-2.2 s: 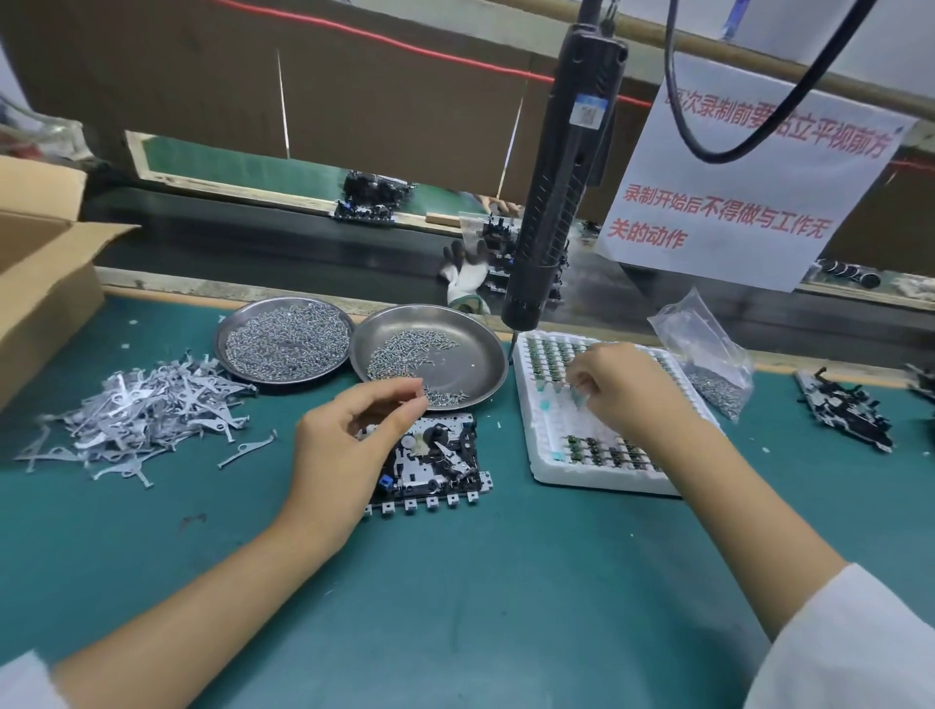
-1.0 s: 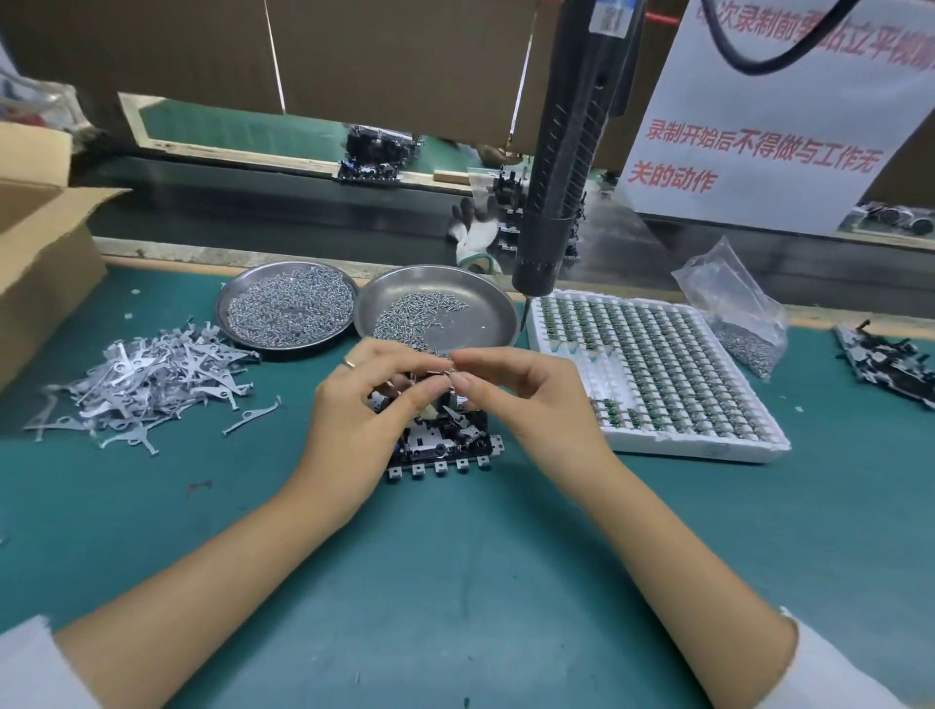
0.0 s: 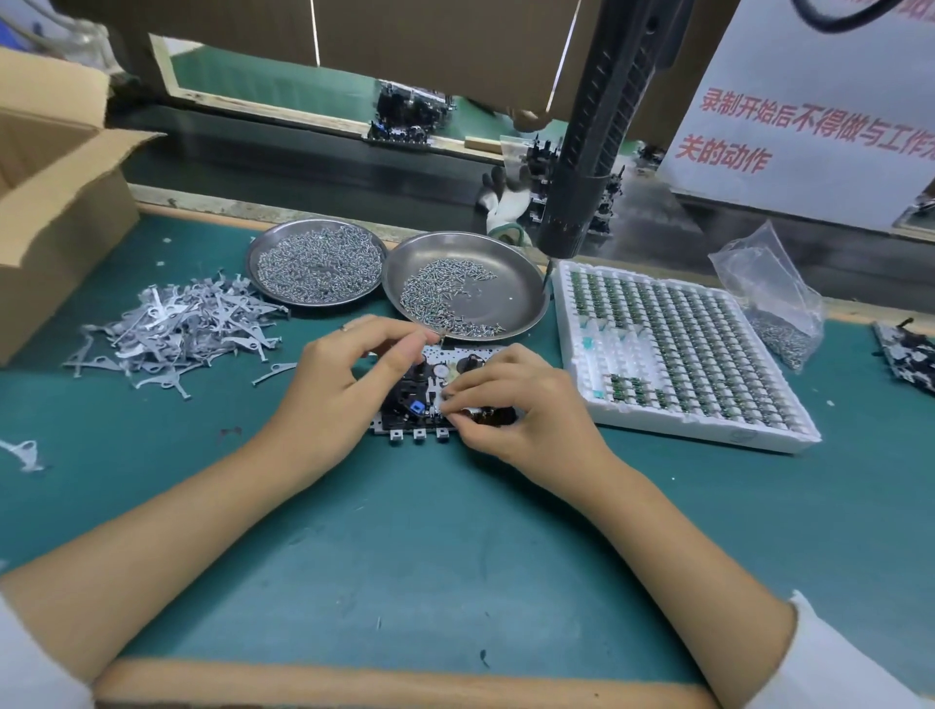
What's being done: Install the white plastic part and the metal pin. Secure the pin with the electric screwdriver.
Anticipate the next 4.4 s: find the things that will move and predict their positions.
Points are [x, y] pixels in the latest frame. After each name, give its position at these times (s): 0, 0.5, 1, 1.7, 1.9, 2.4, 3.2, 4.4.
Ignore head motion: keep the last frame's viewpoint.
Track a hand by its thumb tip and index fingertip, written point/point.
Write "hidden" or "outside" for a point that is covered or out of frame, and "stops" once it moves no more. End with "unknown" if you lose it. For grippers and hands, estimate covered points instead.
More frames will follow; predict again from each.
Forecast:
black electric screwdriver: [608, 91] [608, 91] [608, 91] [571, 148] [565, 167] [575, 159] [597, 152] [632, 64]
black and silver mechanism board: [438, 392] [447, 393] [457, 382] [446, 387] [439, 388] [442, 390] [448, 390] [479, 461]
left hand: [421, 339]/[443, 337] [455, 425]/[455, 375] [460, 419]/[461, 394] [455, 420]/[460, 392] [453, 420]/[456, 392] [454, 421]/[454, 394] [456, 422]/[464, 393] [371, 299]/[398, 292]
right hand: [452, 415]/[443, 406] [452, 418]/[443, 397] [572, 274]/[601, 219] [479, 201]/[513, 206] [475, 215]/[509, 217] [472, 220]/[501, 223] [492, 216]/[524, 223] [416, 502]/[421, 485]

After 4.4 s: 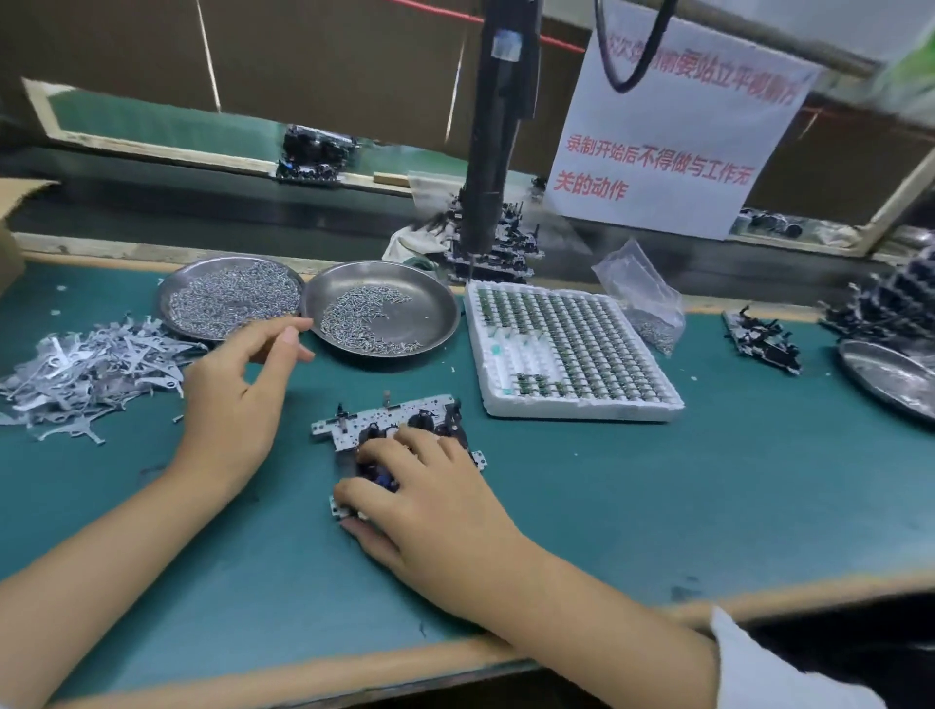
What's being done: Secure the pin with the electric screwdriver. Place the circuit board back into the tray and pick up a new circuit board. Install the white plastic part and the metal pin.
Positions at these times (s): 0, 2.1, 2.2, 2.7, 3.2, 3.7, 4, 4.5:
black and silver mechanism board: [400, 453] [780, 403] stops
black and silver mechanism board: hidden hidden [419, 215] [359, 428] [365, 402] stops
white plastic lever: hidden hidden hidden hidden [273, 389] [384, 388] [379, 403] [378, 409]
left hand: [290, 326]/[316, 317] [438, 219]/[449, 209] [398, 238]/[403, 208] [359, 465]/[344, 422] [275, 354]/[263, 365] [390, 380]/[387, 380] [381, 397]/[370, 403] [387, 404]/[372, 401]

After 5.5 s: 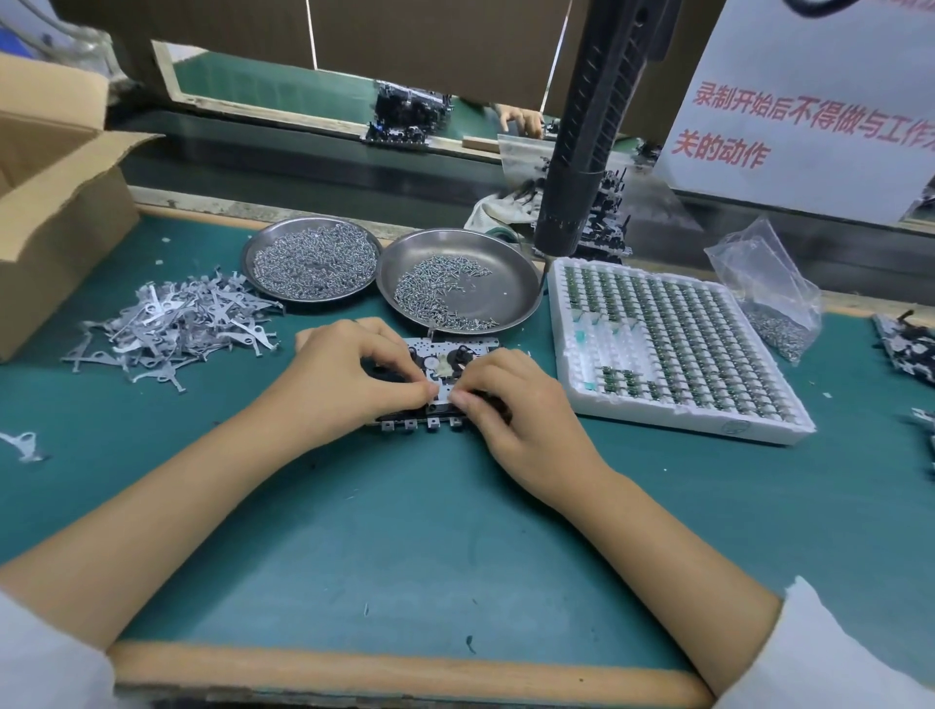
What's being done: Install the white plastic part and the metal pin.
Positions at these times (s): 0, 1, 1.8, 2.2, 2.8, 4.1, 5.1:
left hand: [459, 390]/[439, 387] [340, 267]/[338, 273] [386, 291]/[387, 276] [399, 294]/[401, 281] [419, 303]/[421, 286] [471, 338]/[463, 303] [452, 309]/[455, 294]
right hand: [457, 390]/[456, 395] [461, 370]/[452, 377] [483, 302]/[466, 287] [470, 311]/[450, 308] [474, 296]/[457, 283] [469, 331]/[480, 305] [643, 315]/[635, 306]

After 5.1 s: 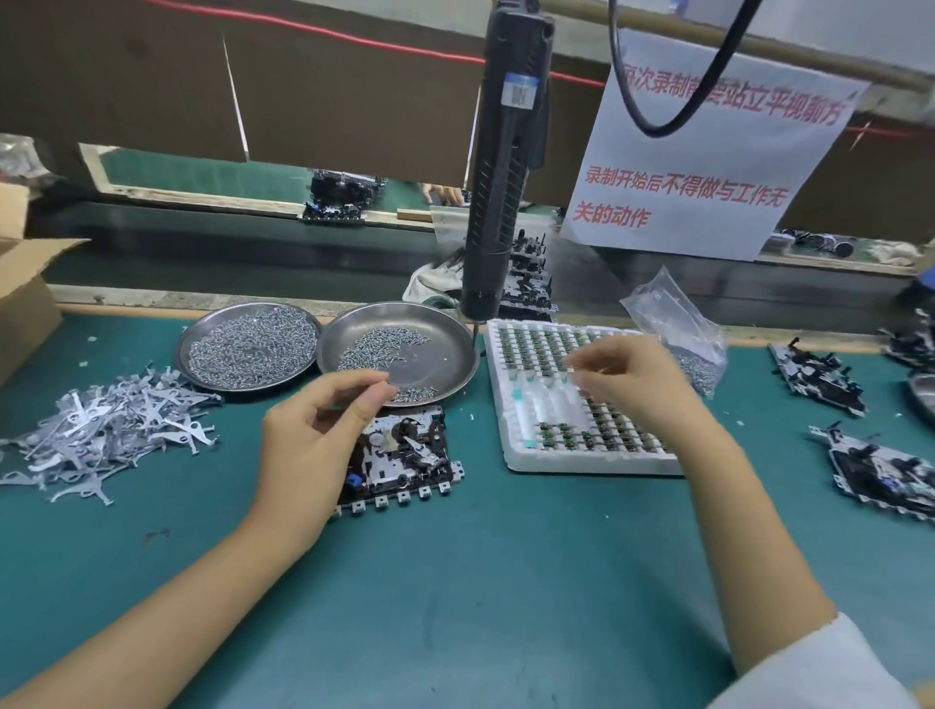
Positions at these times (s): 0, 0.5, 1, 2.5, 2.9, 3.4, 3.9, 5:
black electric screwdriver: [501, 164] [501, 164] [501, 164] [501, 164] [501, 164] [501, 164] [501, 164] [456, 220]
small green and white component: hidden hidden [588, 410] [410, 400] [396, 408] [380, 481] [385, 478] [383, 474]
left hand: [388, 390]/[390, 376] [386, 393]/[389, 378] [393, 397]/[396, 383] [409, 412]/[416, 396] [410, 419]/[406, 379] [340, 418]/[358, 413] [380, 498]/[392, 443] [392, 488]/[397, 463]
right hand: [569, 372]/[560, 365] [597, 421]/[542, 387] [624, 421]/[582, 402] [414, 406]/[408, 383] [414, 417]/[402, 398] [389, 484]/[379, 472] [392, 483]/[378, 465] [413, 246]/[440, 242]

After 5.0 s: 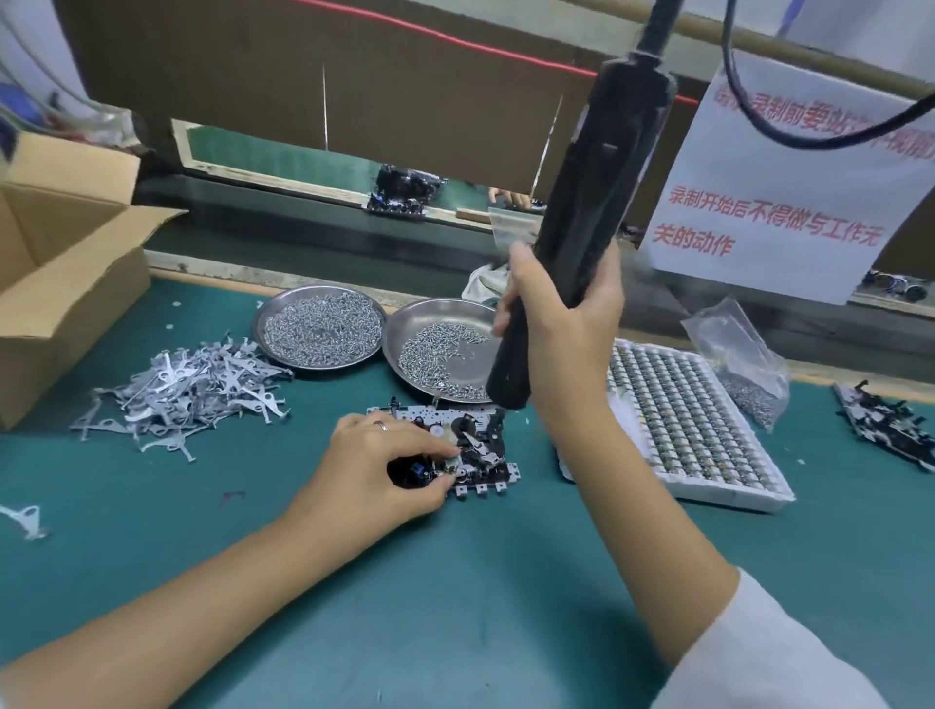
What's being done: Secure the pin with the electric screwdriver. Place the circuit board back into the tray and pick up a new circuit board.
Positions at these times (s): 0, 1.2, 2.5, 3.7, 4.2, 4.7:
black electric screwdriver: [580, 227] [548, 269] [600, 181] stops
black and silver mechanism board: [450, 449] [443, 454] [445, 472] [930, 505] stops
left hand: [452, 481]/[460, 457] [446, 479]/[450, 460] [363, 369]/[387, 357] [443, 362]/[455, 345] unknown
right hand: [513, 247]/[540, 245] [473, 302]/[497, 309] [393, 519]/[399, 468] [510, 425]/[501, 393] [509, 420]/[510, 365] [512, 410]/[519, 349]

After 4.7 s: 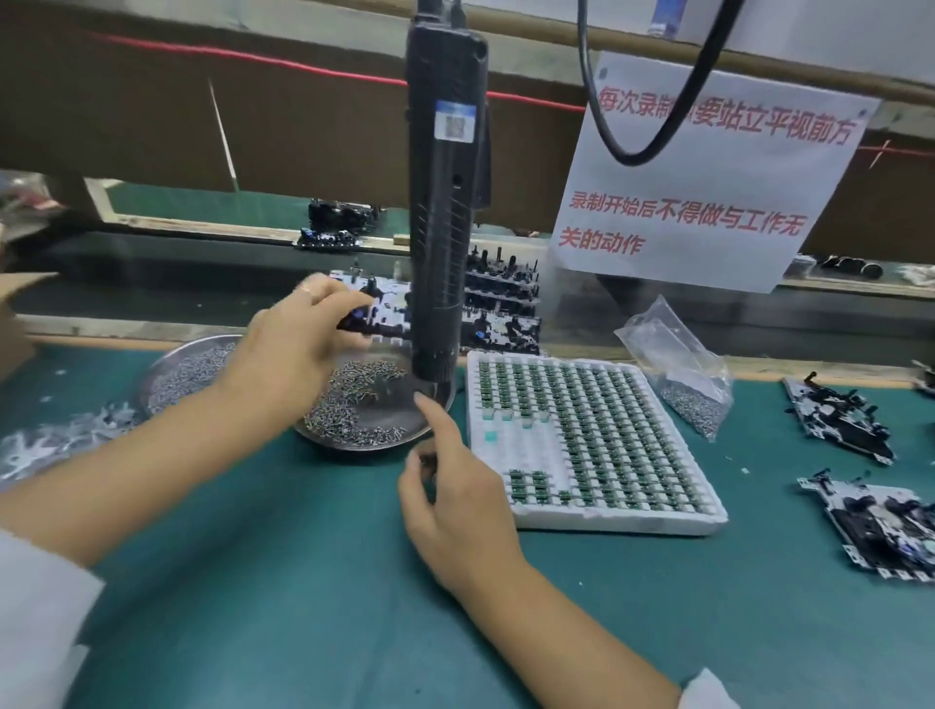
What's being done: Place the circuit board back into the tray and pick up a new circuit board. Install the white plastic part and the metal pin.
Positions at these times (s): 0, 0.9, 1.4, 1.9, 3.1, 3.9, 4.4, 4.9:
black and silver mechanism board: [387, 307] [289, 528] [279, 537] [292, 529] [292, 530] [289, 531] [298, 528] [288, 527]
left hand: [336, 329]/[371, 300] [160, 492]/[141, 475] [268, 524]/[285, 529] [286, 528]/[295, 508] [285, 534]/[290, 518] [286, 542]/[296, 508] [291, 541]/[296, 506] [232, 394]/[238, 362]
right hand: [404, 455]/[408, 387] [329, 566]/[316, 530] [332, 501]/[310, 462] [324, 512]/[307, 493] [319, 544]/[304, 524] [327, 537]/[297, 530] [352, 490]/[330, 491] [356, 488]/[338, 479]

